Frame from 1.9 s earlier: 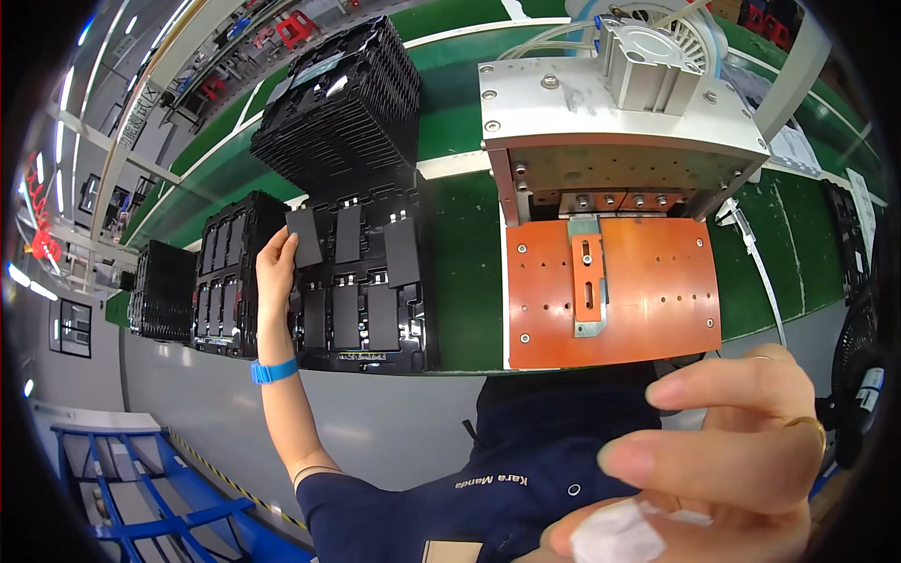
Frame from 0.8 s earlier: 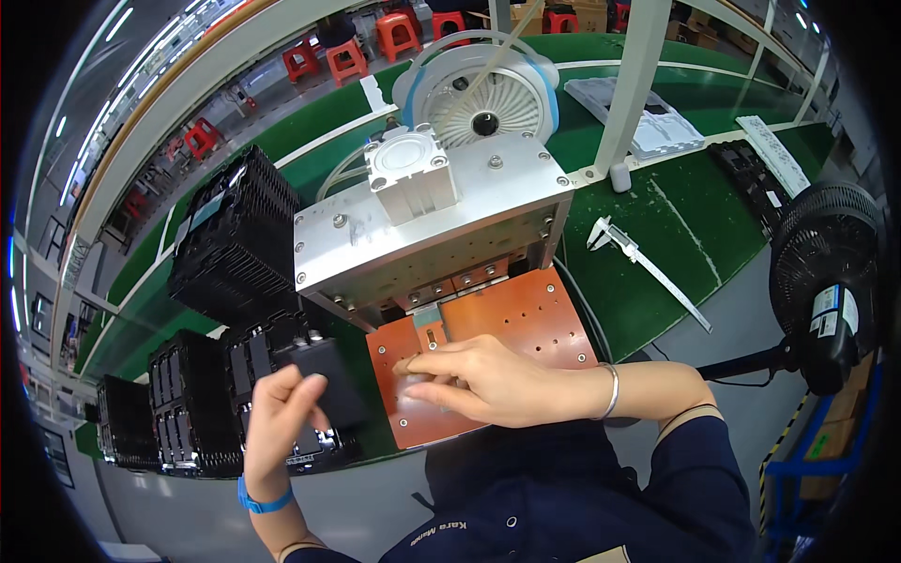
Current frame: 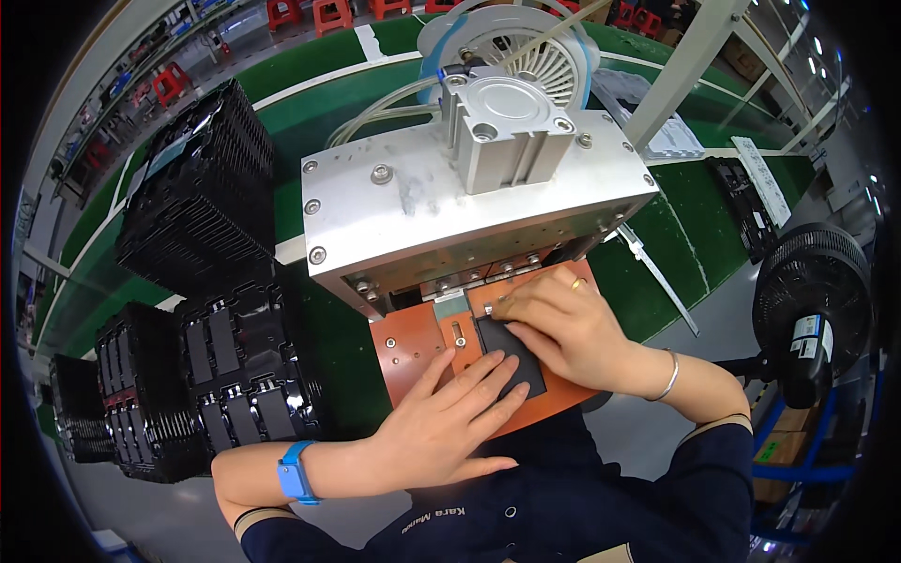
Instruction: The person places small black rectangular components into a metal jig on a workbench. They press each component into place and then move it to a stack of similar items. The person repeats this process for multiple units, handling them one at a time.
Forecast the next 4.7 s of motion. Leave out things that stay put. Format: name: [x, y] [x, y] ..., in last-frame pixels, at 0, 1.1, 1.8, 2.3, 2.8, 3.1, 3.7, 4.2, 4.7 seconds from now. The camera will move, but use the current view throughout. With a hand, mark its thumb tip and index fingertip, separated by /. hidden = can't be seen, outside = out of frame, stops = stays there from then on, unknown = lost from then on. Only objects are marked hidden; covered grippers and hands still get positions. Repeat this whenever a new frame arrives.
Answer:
black rectangular battery cell: [224, 341] [224, 341] [224, 341] [224, 341] [233, 330] [237, 324] [231, 312] [270, 314] [264, 319]
black rectangular battery cell: [510, 356] [499, 336] [501, 326] [478, 379] [250, 333] stops
black rectangular battery cell: [242, 421] [242, 421] [242, 421] [242, 421] [242, 421] [242, 421] [249, 426] [497, 369] [507, 351]
left hand: [510, 464]/[522, 390] [497, 450]/[499, 391] [497, 444]/[505, 391] [465, 381]/[450, 368] [245, 318]/[229, 303] [241, 322]/[213, 311] [230, 294]/[228, 317] [258, 303]/[235, 320] [501, 474]/[515, 392]
right hand: [518, 328]/[509, 311] [525, 395]/[518, 360] [539, 375]/[522, 341] [512, 374]/[531, 345] [440, 444]/[429, 424] [285, 419]/[276, 411] [265, 431]/[264, 418] [525, 373]/[517, 368] [514, 326]/[502, 310]

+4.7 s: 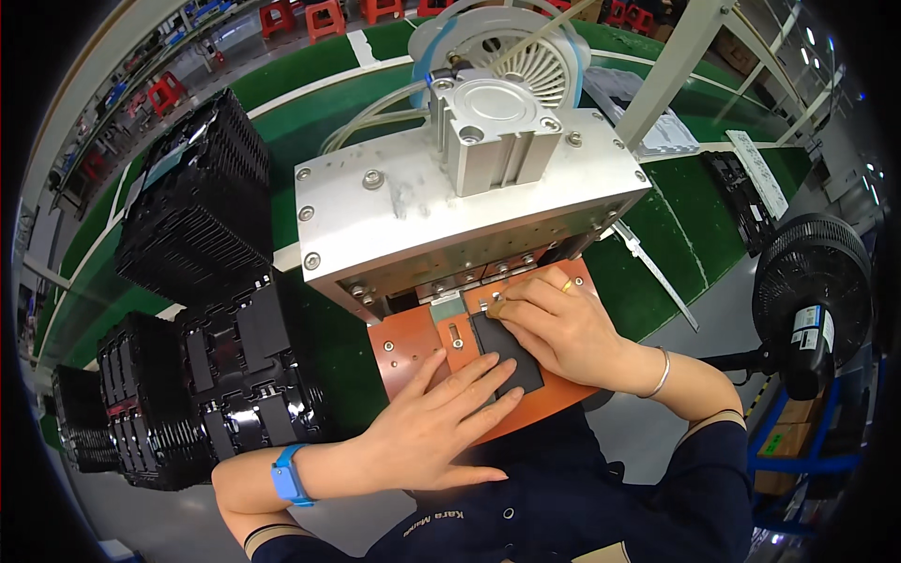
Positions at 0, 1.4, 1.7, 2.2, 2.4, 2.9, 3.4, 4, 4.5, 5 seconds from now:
black rectangular battery cell: [263, 324] [263, 324] [263, 324] [263, 324] [263, 324] [269, 315] [517, 360] [510, 363] [509, 361] [493, 329]
black rectangular battery cell: [507, 352] [495, 332] [499, 328] [393, 364] [197, 334] [225, 334] [223, 341] [222, 350] stops
left hand: [504, 475]/[516, 393] [489, 453]/[490, 377] [484, 433]/[487, 373] [374, 366]/[371, 353] [203, 329]/[200, 315] [255, 348]/[230, 313] [310, 380]/[266, 311] [502, 473]/[513, 399] [495, 473]/[504, 399] unknown
right hand: [513, 327]/[500, 311] [519, 382]/[513, 348] [537, 351]/[522, 310] [443, 407]/[437, 357] [337, 371]/[322, 352] [291, 340]/[273, 317] [550, 363]/[526, 353] [510, 337]/[497, 314] [529, 365]/[518, 337] [520, 385]/[512, 348]

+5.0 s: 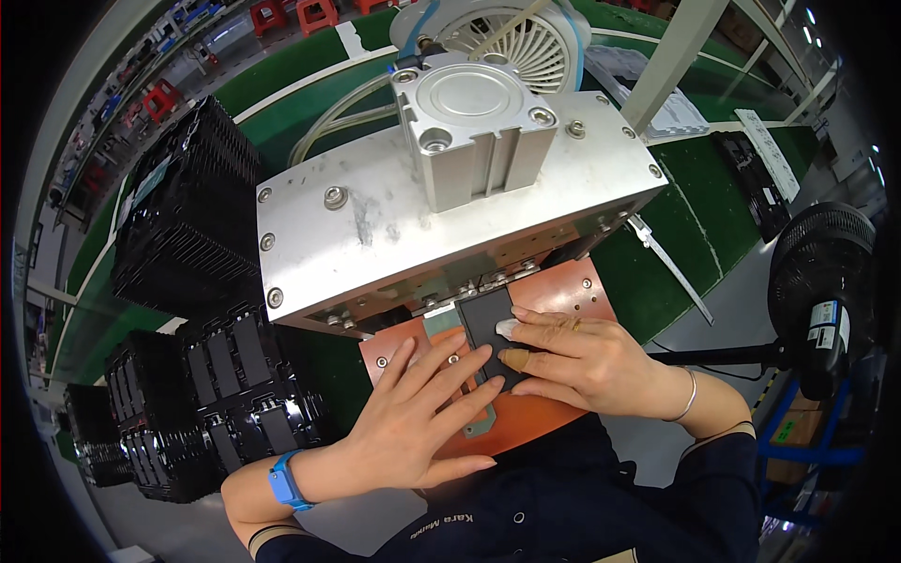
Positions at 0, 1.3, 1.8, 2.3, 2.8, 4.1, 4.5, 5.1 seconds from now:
black rectangular battery cell: [494, 338] [242, 450] [253, 444] stops
black rectangular battery cell: [225, 446] hidden [231, 437] [229, 386] [262, 346] stops
black rectangular battery cell: [277, 429] [277, 429] [293, 431] [451, 416] [516, 375] [496, 337] [501, 341] [372, 429]
right hand: [525, 394]/[516, 355] [310, 421]/[300, 417] [286, 419]/[284, 410] [475, 388]/[452, 387] [532, 350]/[513, 336] [519, 392]/[515, 360] [528, 395]/[509, 353] [413, 425]/[400, 389]

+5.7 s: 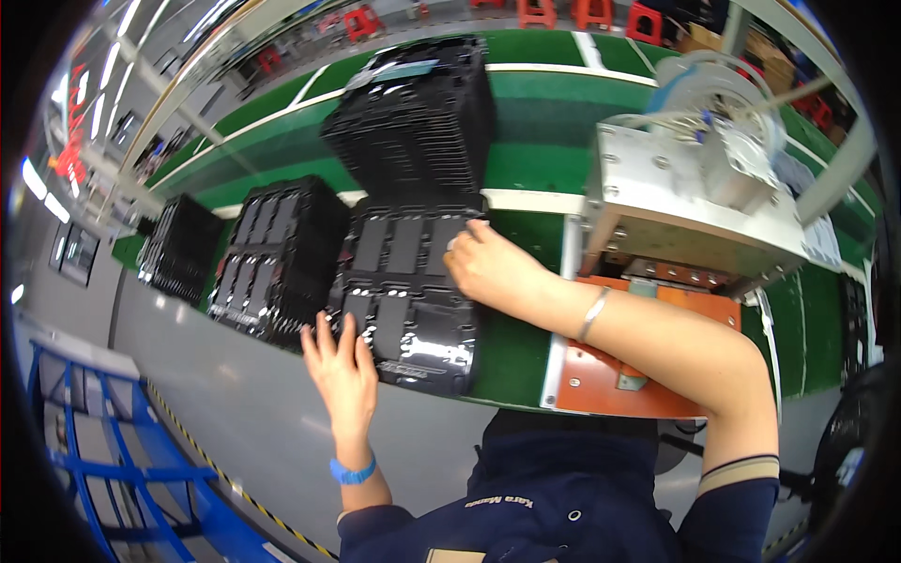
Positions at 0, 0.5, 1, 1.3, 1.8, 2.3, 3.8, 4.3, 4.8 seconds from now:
black rectangular battery cell: [370, 243] [370, 243] [370, 243] [370, 243] [370, 243] [370, 243] [370, 243] [352, 229] [224, 211]
black rectangular battery cell: [390, 325] [390, 325] [390, 325] [390, 325] [390, 325] [390, 325] [390, 325] [373, 323] [224, 279]
black rectangular battery cell: [442, 246] [442, 246] [442, 246] [442, 246] [442, 246] [442, 246] [442, 246] [440, 244] [273, 211]
black rectangular battery cell: [466, 256] [653, 351] [644, 364] [643, 370] [639, 365] [632, 346] [428, 332] [422, 333] [250, 282]
black rectangular battery cell: [404, 245] [404, 245] [404, 245] [404, 245] [404, 245] [404, 245] [404, 245] [395, 236] [247, 211]
black rectangular battery cell: [356, 317] [354, 319] [352, 322] [352, 322] [352, 322] [352, 322] [352, 322] [327, 314] [201, 277]
black plastic tray: [403, 287] [403, 287] [403, 287] [403, 287] [403, 287] [403, 287] [403, 287] [387, 281] [237, 246]
left hand: [355, 343]/[344, 323] [456, 327]/[463, 278] [604, 446]/[638, 385] [604, 450]/[635, 391] [585, 400]/[614, 346] [589, 393]/[614, 342] [345, 321]/[318, 314] [300, 311]/[290, 293] [187, 283]/[190, 271]
right hand: [467, 274]/[458, 259] [665, 370]/[661, 352] [668, 342]/[664, 322] [667, 337]/[661, 312] [663, 390]/[671, 354] [651, 384]/[660, 349] [660, 370]/[669, 358] [644, 387]/[658, 381] [642, 382]/[650, 378]

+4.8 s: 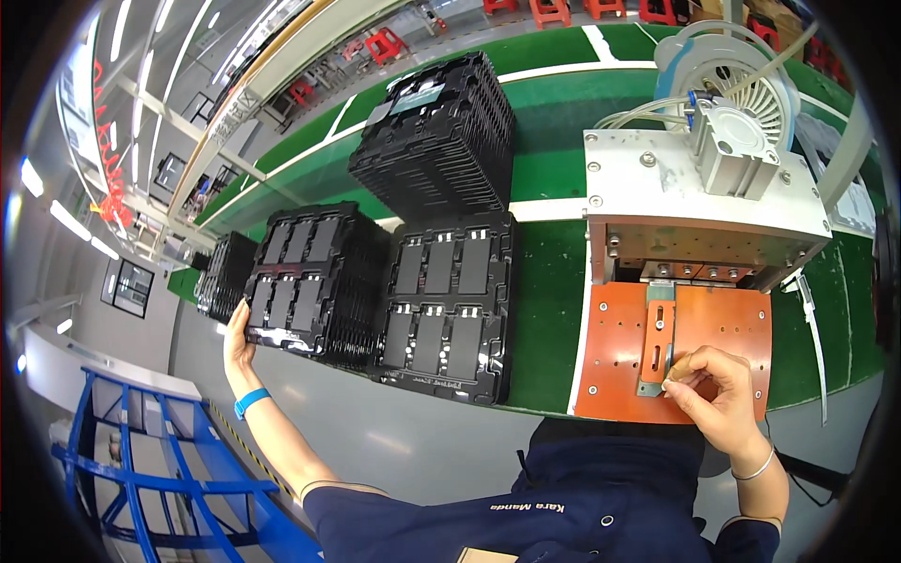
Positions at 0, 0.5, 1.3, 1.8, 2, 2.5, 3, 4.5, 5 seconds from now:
black rectangular battery cell: [277, 242] [295, 254] stops
black rectangular battery cell: [260, 301] [282, 307] stops
black rectangular battery cell: [474, 265] [474, 265] [474, 271] [521, 318] [682, 358] [689, 360] [690, 359] [693, 325] [408, 251]
black rectangular battery cell: [410, 267] [410, 267] [414, 259] [449, 277] [492, 295] stops
left hand: [248, 307]/[250, 296] [254, 306]/[249, 304] [429, 259]/[392, 268] [443, 267]/[438, 277] [485, 285]/[474, 296] [625, 459]/[666, 403] [624, 463]/[667, 407] [662, 361]/[656, 344] [398, 249]/[389, 230]
right hand: [669, 387]/[677, 382] [611, 386]/[615, 363] [467, 260]/[472, 253] [546, 313]/[549, 300] [696, 353]/[694, 333] [700, 353]/[692, 327] [695, 350]/[683, 322] [710, 346]/[726, 317] [784, 414]/[795, 370]

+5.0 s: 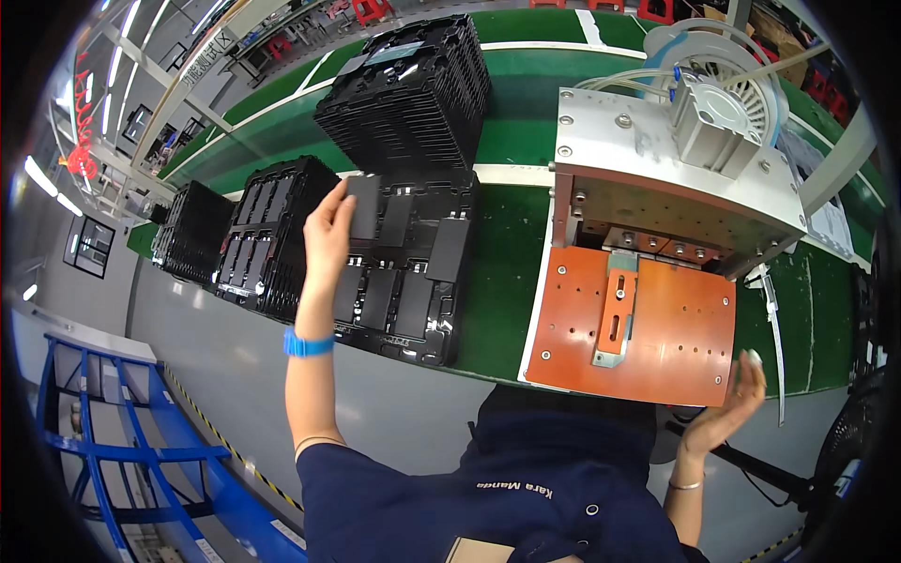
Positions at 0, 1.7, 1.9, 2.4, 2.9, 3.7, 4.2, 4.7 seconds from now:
black rectangular battery cell: [448, 249] [448, 248] [515, 252] [642, 303] [638, 314] [639, 292] [637, 286] [649, 284]
left hand: [354, 203]/[346, 185] [442, 228]/[428, 244] [502, 222]/[484, 239] [598, 402]/[631, 327] [590, 413]/[627, 344] [590, 389]/[622, 316] [590, 391]/[618, 320] [608, 312]/[609, 280]
right hand: [743, 402]/[754, 361] [545, 330]/[547, 314] [534, 266]/[525, 265] [663, 298]/[674, 299] [651, 298]/[640, 268] [640, 347]/[646, 311] [639, 336]/[643, 303] [664, 295]/[678, 274]

